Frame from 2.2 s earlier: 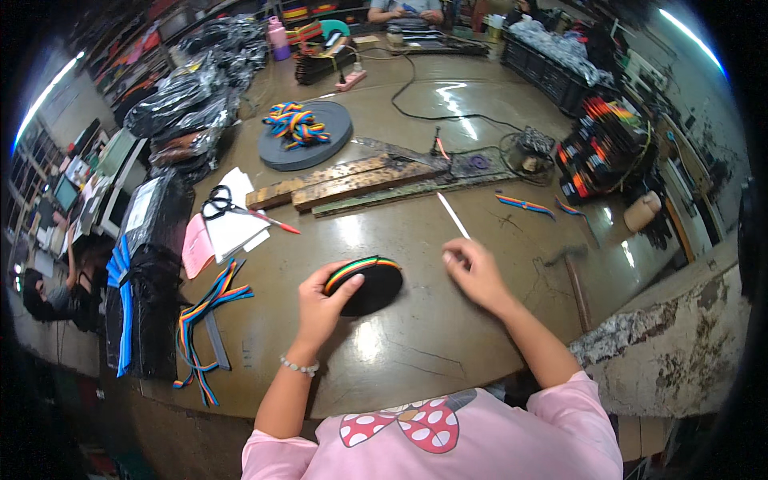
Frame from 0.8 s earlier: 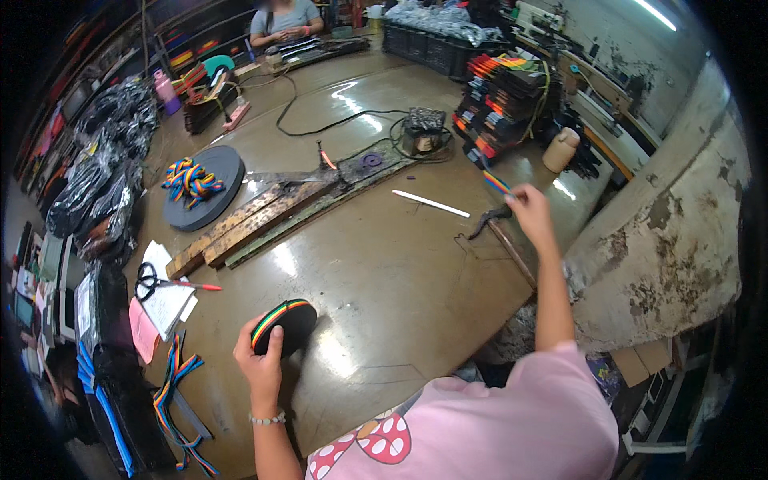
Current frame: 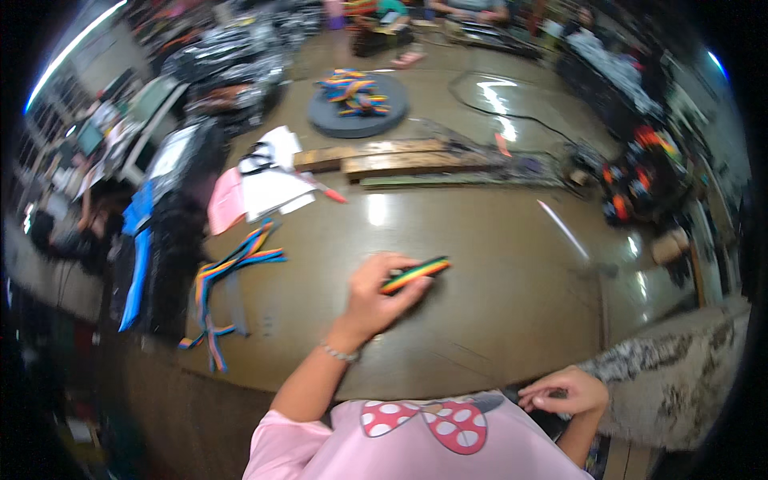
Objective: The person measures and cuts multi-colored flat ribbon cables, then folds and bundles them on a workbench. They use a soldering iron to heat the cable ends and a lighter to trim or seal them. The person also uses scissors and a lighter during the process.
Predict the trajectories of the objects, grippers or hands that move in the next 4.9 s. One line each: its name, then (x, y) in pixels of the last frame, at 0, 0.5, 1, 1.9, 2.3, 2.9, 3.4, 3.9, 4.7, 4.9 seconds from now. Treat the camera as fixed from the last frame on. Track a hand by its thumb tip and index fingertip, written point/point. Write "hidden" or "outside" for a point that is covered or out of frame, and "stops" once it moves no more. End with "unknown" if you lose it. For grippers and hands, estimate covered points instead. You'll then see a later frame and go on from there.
roll of black ribbon with green, yellow and red stripes: (414, 276) (421, 278) (425, 287) (426, 289) (421, 277) (424, 277) (420, 275) (575, 242) (634, 272) (634, 272)
left hand: (424, 282)/(413, 265) (440, 279)/(427, 264) (447, 287)/(440, 273) (440, 299)/(440, 281) (407, 279)/(407, 269) (410, 282)/(409, 268) (374, 252)/(375, 246) (243, 238)/(268, 225) (300, 119)/(296, 103) (503, 34)/(490, 26)
right hand: (536, 394)/(526, 386) (461, 249)/(463, 242) (471, 253)/(469, 259) (465, 285)/(463, 276) (602, 159)/(602, 160) (584, 160)/(585, 159) (441, 280)/(435, 243) (567, 247)/(559, 241) (638, 212)/(641, 185) (574, 115)/(523, 79)

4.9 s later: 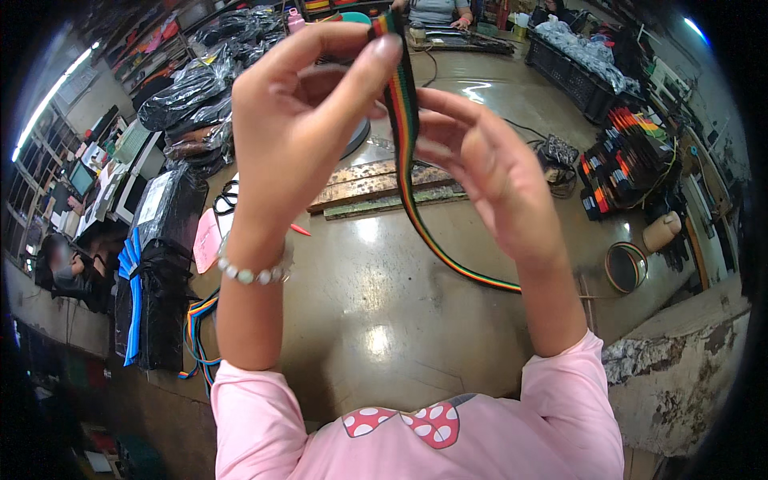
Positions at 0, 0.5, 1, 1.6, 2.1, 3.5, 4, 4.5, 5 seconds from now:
cut strip of green, yellow and red striped ribbon: hidden hidden hidden hidden hidden (377, 143) (440, 152) (449, 158) (447, 158)
left hand: (377, 60)/(374, 51) (376, 137)/(368, 149) (374, 142)/(370, 152) (372, 144)/(368, 155) (371, 145)/(367, 155) (340, 125)/(344, 132) (444, 153)/(443, 149) (447, 158)/(446, 158) (447, 158)/(445, 159)
right hand: (471, 134)/(424, 98) (479, 144)/(486, 161) (477, 139)/(481, 154) (479, 166)/(483, 180) (477, 172)/(480, 185) (479, 159)/(476, 159) (469, 156)/(465, 162) stops

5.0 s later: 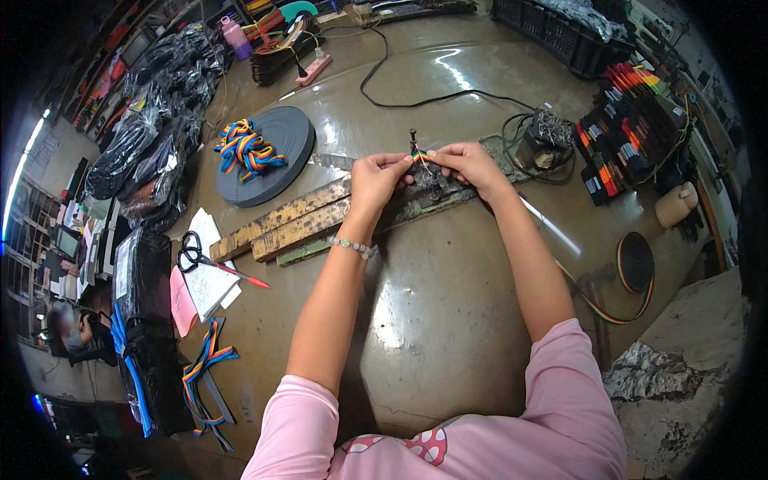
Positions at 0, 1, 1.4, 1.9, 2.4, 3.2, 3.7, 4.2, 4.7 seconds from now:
cut strip of green, yellow and red striped ribbon: (410, 160) (352, 256) (314, 337) (314, 340) (313, 340) (312, 337) (307, 335) (300, 334) (312, 154)
left hand: (410, 160)/(409, 160) (349, 255)/(348, 251) (356, 288)/(350, 279) (359, 287)/(353, 282) (358, 288)/(356, 284) (358, 287)/(352, 281) (357, 282)/(352, 277) (336, 244)/(334, 248) (315, 149)/(316, 154)
right hand: (430, 154)/(431, 162) (413, 237)/(413, 224) (374, 279)/(378, 273) (374, 280)/(375, 275) (373, 284)/(371, 278) (382, 287)/(364, 275) (395, 261)/(386, 254) (374, 262)/(377, 256) (435, 140)/(452, 155)

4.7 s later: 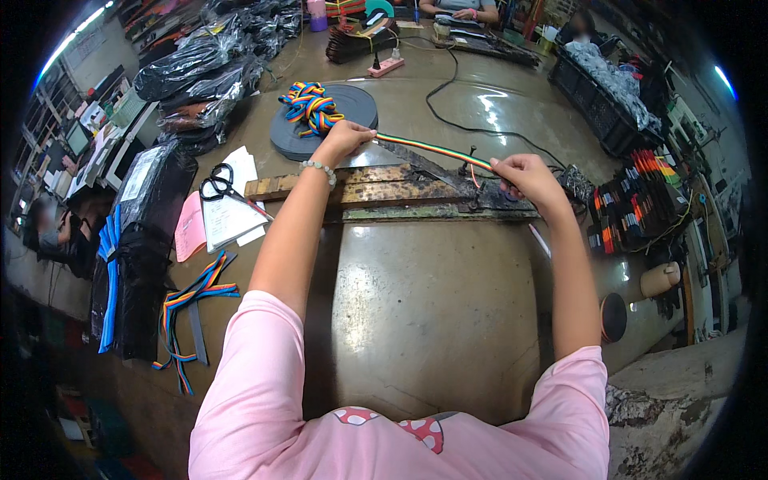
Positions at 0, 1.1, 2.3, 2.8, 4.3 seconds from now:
cut strip of green, yellow and red striped ribbon: (372, 137) (374, 143) (425, 154) (212, 277) (195, 278)
left hand: (377, 133)/(374, 138) (375, 142)/(365, 154) (382, 138)/(368, 148) (175, 286)/(169, 287) (382, 144)/(379, 154)
right hand: (490, 161)/(496, 178) (487, 193)/(492, 205) (502, 193)/(503, 199) (480, 255)/(482, 257) (488, 171)/(497, 187)

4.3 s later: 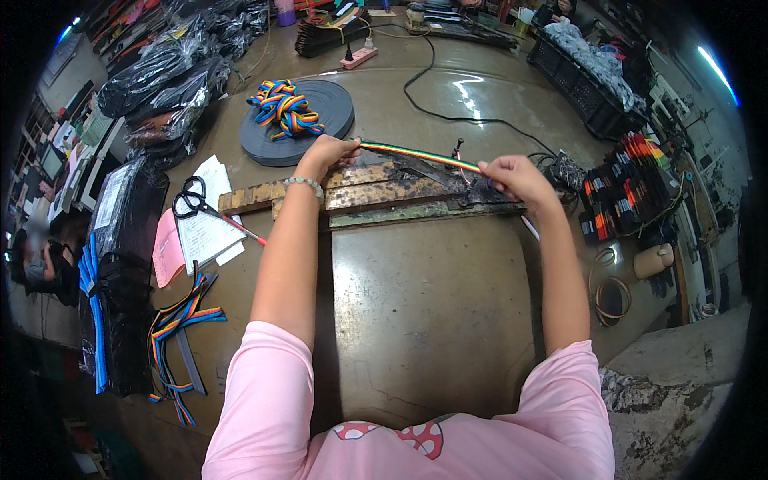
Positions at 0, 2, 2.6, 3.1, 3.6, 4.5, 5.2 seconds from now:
cut strip of green, yellow and red striped ribbon: hidden (423, 146) (388, 146) (437, 168) (441, 169) (442, 170) (382, 245)
left hand: (361, 141)/(358, 151) (376, 137)/(366, 145) (345, 134)/(337, 142) (435, 165)/(432, 156) (440, 169)/(436, 169) (441, 168)/(438, 168) (379, 244)/(376, 235)
right hand: (478, 164)/(487, 180) (484, 170)/(485, 176) (502, 165)/(503, 175) (468, 167)/(468, 174) (463, 167)/(464, 174) (462, 168)/(461, 175) (437, 238)/(441, 224)

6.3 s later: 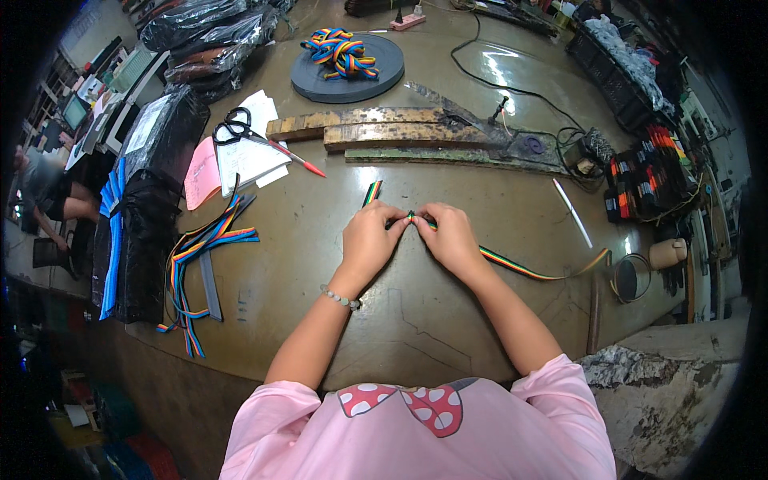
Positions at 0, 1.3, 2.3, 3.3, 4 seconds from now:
cut strip of green, yellow and red striped ribbon: (372, 199) (371, 201) (371, 201) (370, 199) (362, 129)
left hand: (405, 222)/(401, 219) (405, 226)/(403, 222) (406, 225)/(403, 221) (406, 219)/(405, 207) (397, 64)/(389, 70)
right hand: (419, 220)/(421, 217) (428, 249)/(420, 223) (435, 246)/(423, 223) (438, 221)/(436, 214) (554, 143)/(552, 161)

